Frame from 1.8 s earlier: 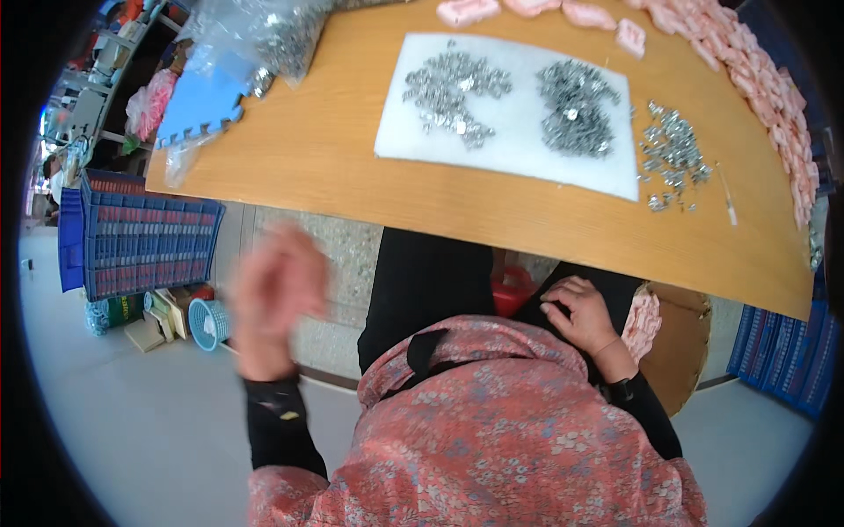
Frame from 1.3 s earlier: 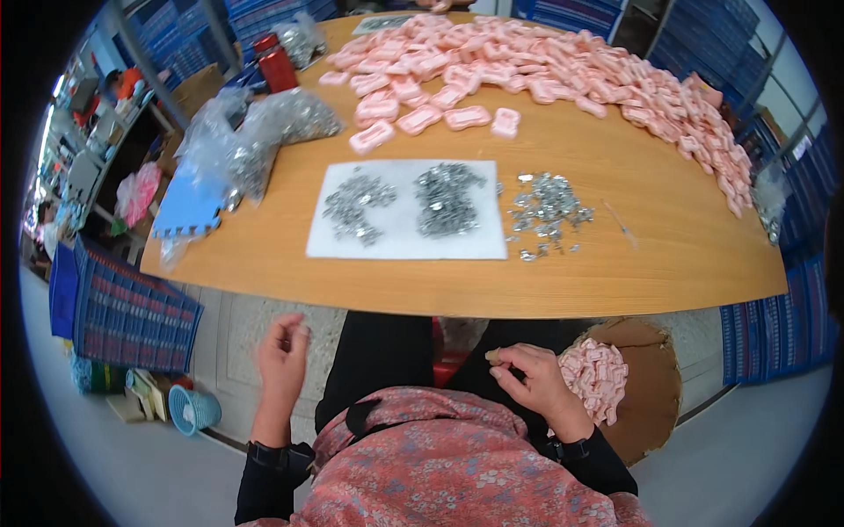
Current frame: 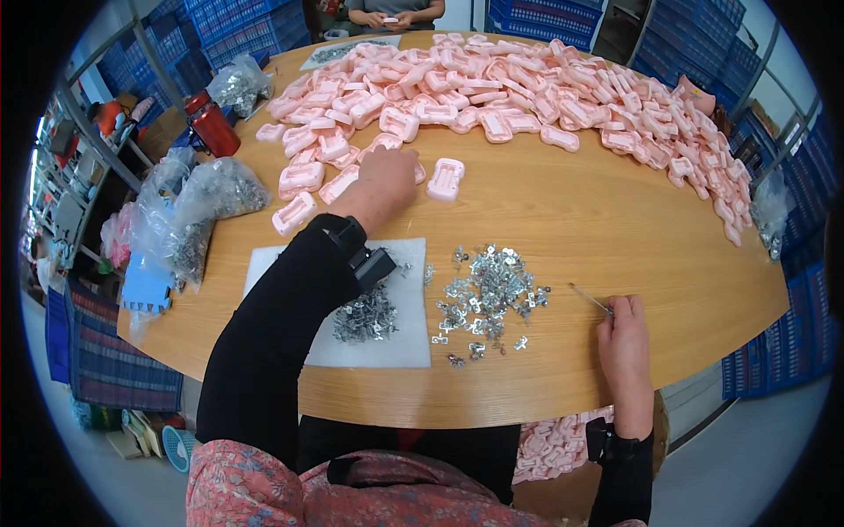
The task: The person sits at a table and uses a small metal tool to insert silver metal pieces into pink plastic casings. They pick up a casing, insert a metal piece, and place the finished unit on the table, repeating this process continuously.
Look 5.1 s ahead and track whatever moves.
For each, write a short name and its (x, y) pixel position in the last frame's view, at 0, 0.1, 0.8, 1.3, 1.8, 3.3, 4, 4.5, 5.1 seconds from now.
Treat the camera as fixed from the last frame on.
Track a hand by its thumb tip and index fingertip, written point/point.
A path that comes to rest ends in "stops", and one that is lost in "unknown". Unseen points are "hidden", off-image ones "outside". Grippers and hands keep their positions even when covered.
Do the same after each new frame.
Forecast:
pink plastic casing: (414, 173) (418, 167) (389, 362) (376, 395) (382, 372) (392, 372) (422, 332) (420, 355) (417, 366)
small thin screwdriver: (593, 300) (607, 308) (614, 383) hidden hidden (472, 362) (477, 386) (510, 389) (482, 396)
silver metal contact plate: hidden hidden hidden (437, 372) (437, 372) (438, 371) (463, 364) (471, 381) (436, 395)
left hand: (406, 183)/(409, 154) (411, 179)/(412, 150) (390, 351)/(429, 323) (389, 398)/(414, 369) (401, 377)/(416, 350) (414, 379)/(423, 352) (445, 350)/(444, 327) (449, 361)/(454, 331) (441, 378)/(454, 347)
right hand: (611, 321)/(612, 308) (620, 325)/(621, 312) (592, 379)/(578, 373) (477, 370)/(484, 359) (468, 371)/(473, 363) (454, 366)/(461, 360) (474, 359)/(479, 352) (482, 378)/(491, 364) (457, 386)/(458, 369)

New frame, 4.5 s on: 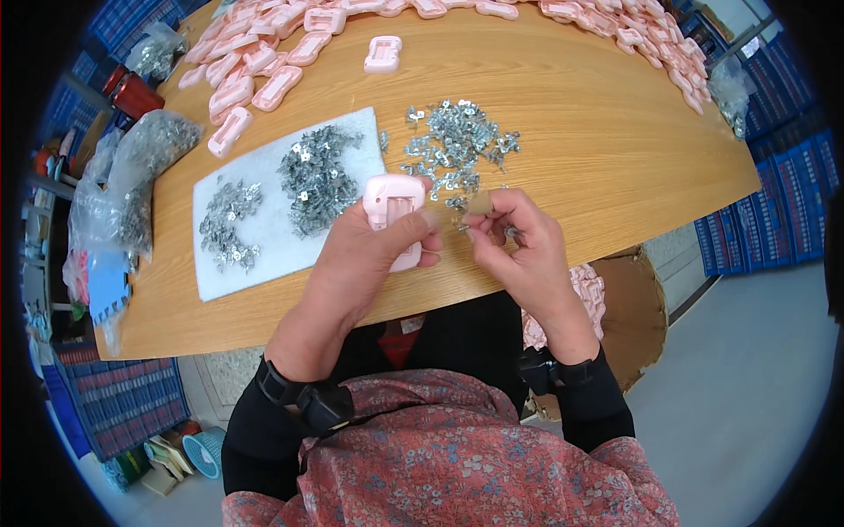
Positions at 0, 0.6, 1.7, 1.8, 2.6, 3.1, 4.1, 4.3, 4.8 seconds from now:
pink plastic casing: (396, 219) (396, 235) (338, 200) (339, 199) (385, 284) (397, 275) (400, 282) stops
small thin screwdriver: (509, 235) (483, 244) (443, 225) (444, 223) (466, 231) (456, 242) (454, 244) (450, 241) (467, 232)
silver metal contact plate: (463, 225) (427, 247) (371, 249) (369, 245) (397, 271) (389, 254) (388, 259) stops
left hand: (431, 216)/(427, 188) (426, 241)/(432, 208) (280, 169)/(350, 140) (281, 173)/(347, 140) (369, 242)/(422, 254) (373, 234)/(415, 237) (380, 235)/(422, 243) (380, 238)/(423, 245) (380, 246)/(418, 238)
right hand: (471, 235)/(479, 213) (447, 246)/(443, 222) (397, 254)/(396, 223) (394, 255)/(393, 223) (430, 268)/(423, 229) (423, 255)/(425, 232) (414, 249)/(422, 238) (410, 248)/(414, 243) (414, 253)/(419, 241)

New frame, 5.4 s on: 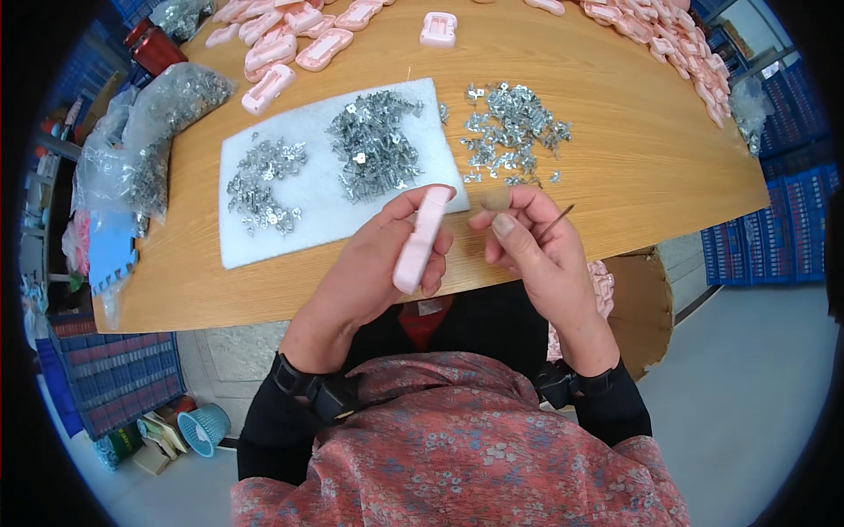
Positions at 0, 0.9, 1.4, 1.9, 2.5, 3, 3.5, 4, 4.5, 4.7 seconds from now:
pink plastic casing: (421, 240) (476, 225) (383, 290) (314, 281) (323, 268) (357, 222) (372, 214) (372, 254) (392, 259) (397, 258)
small thin screwdriver: (550, 225) (542, 252) (497, 222) (465, 186) (462, 184) (465, 182) (468, 181) (489, 188) (451, 221) (446, 238)
silver metal contact plate: hidden hidden hidden (317, 305) hidden hidden hidden (373, 284) (397, 285) (406, 281)
silver metal spring contact: hidden hidden hidden hidden (425, 171) (402, 201) (407, 219) (421, 225) (393, 227) (395, 229)
left hand: (420, 216)/(448, 197) (443, 222)/(447, 195) (382, 264)/(421, 236) (314, 265)/(339, 227) (330, 253)/(344, 215) (383, 215)/(372, 168) (402, 230)/(394, 176) (352, 204)/(406, 197) (357, 201)/(418, 202) (363, 200)/(427, 210)
right hand: (498, 224)/(491, 210) (494, 249)/(509, 214) (444, 227)/(446, 201) (439, 185)/(433, 163) (436, 180)/(429, 161) (413, 193)/(415, 170) (415, 215)/(418, 188) (428, 220)/(437, 197) (402, 227)/(412, 210) (406, 228)/(411, 211)

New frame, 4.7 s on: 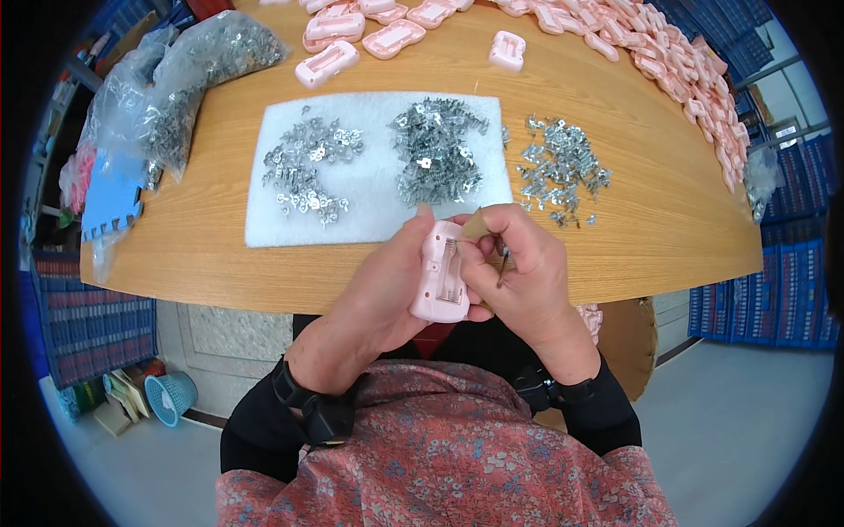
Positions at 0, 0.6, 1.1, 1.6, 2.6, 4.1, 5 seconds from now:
pink plastic casing: (443, 271) (451, 284) (447, 284) (456, 284) (416, 263) (434, 287) (444, 289)
small thin screwdriver: (504, 262) (515, 240) (498, 249) (526, 244) (504, 284) (546, 238) (533, 244)
silver metal spring contact: (455, 244) (463, 255) (461, 262) (469, 261) hidden hidden hidden
left hand: (420, 206)/(480, 229) (438, 217)/(487, 244) (439, 220)/(486, 252) (440, 225)/(472, 233) (421, 224)/(461, 230) (442, 253)/(492, 254) (431, 264)/(437, 219)
right hand: (465, 245)/(476, 230) (474, 251)/(466, 237) (473, 258)/(457, 239) (482, 253)/(471, 239) (462, 282)/(468, 250) (489, 256)/(499, 237) (472, 266)/(467, 236)

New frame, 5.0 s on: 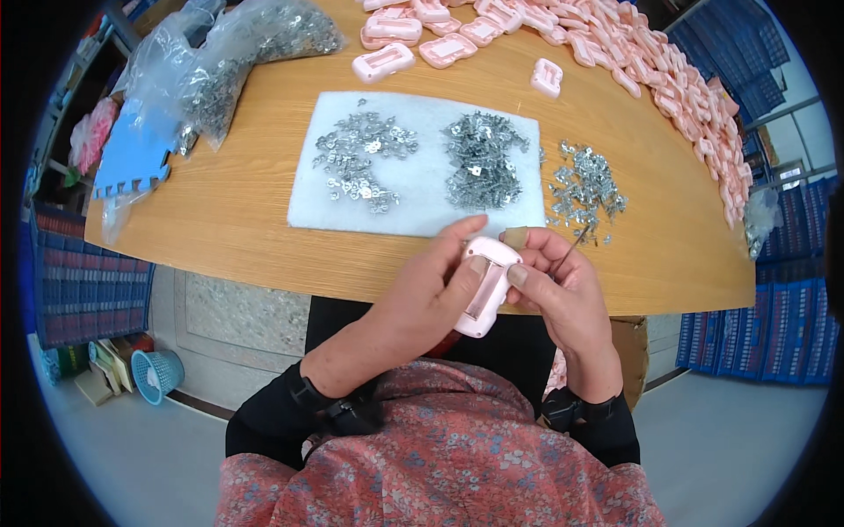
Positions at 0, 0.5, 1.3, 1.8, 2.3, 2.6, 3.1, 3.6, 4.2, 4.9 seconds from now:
pink plastic casing: (484, 286) (333, 252) (394, 215) (428, 227) (439, 258) (443, 258) (449, 259) (449, 259) (461, 281) (432, 285)
small thin screwdriver: (567, 253) (540, 235) (493, 205) (514, 217) (515, 232) (498, 257) (520, 244) (531, 244) (528, 231) (523, 246)
small silver metal contact: hidden (392, 199) (434, 230) (463, 252) (460, 231) (459, 232) (470, 234) (464, 239) hidden hidden
left hand: (478, 261)/(481, 223) (334, 233)/(353, 204) (427, 233)/(421, 186) (452, 253)/(456, 204) (411, 207)/(465, 214) (425, 209)/(466, 217) (427, 211)/(468, 212) (434, 213)/(464, 216) (457, 264)/(471, 234) (439, 248)/(481, 259)
right hand: (514, 267)/(508, 240) (403, 200)/(399, 179) (443, 232)/(449, 213) (471, 249)/(473, 224) (471, 233)/(482, 211) (472, 234)/(477, 221) (486, 235)/(492, 217) (493, 236)/(502, 220) (484, 248)/(486, 221) (470, 263)/(469, 246)

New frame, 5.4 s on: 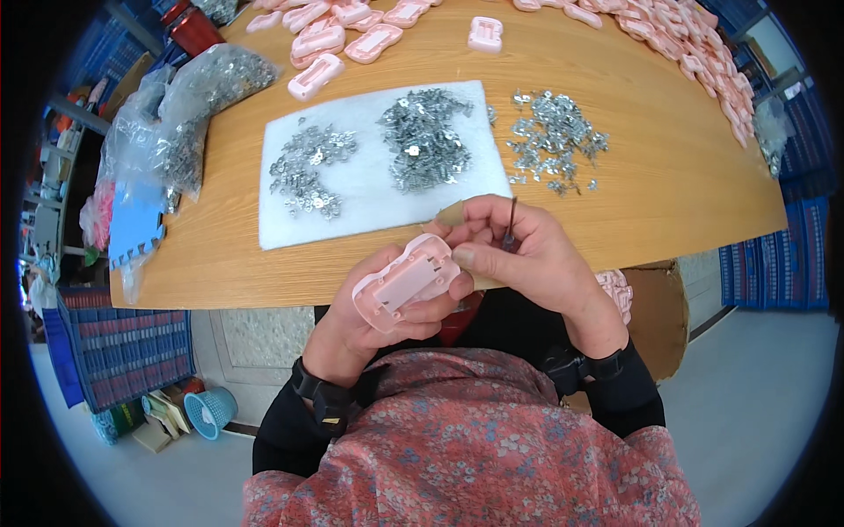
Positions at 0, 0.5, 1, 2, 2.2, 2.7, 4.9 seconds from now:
pink plastic casing: (406, 283) (571, 298) hidden hidden hidden hidden hidden
pink plastic casing: (373, 42) (373, 42) (373, 42) (404, 138) (427, 235) (445, 269) (482, 232)
small thin screwdriver: (510, 225) hidden hidden hidden hidden hidden (587, 207)
silver metal contact plate: (592, 184) (592, 184) (592, 184) (592, 184) (592, 184) (586, 180) (532, 225)
left hand: (403, 241)/(468, 236) (528, 258)/(556, 278) (509, 188)/(510, 191) (390, 88)/(446, 80) (403, 210)/(465, 176) (462, 271)/(483, 230) (499, 209)/(507, 191)
right hand: (459, 247)/(451, 228) (608, 291)/(598, 278) (667, 290)/(667, 285) (613, 201)/(614, 198) (604, 204)/(608, 198) (592, 188)/(597, 180) (541, 228)/(535, 210)

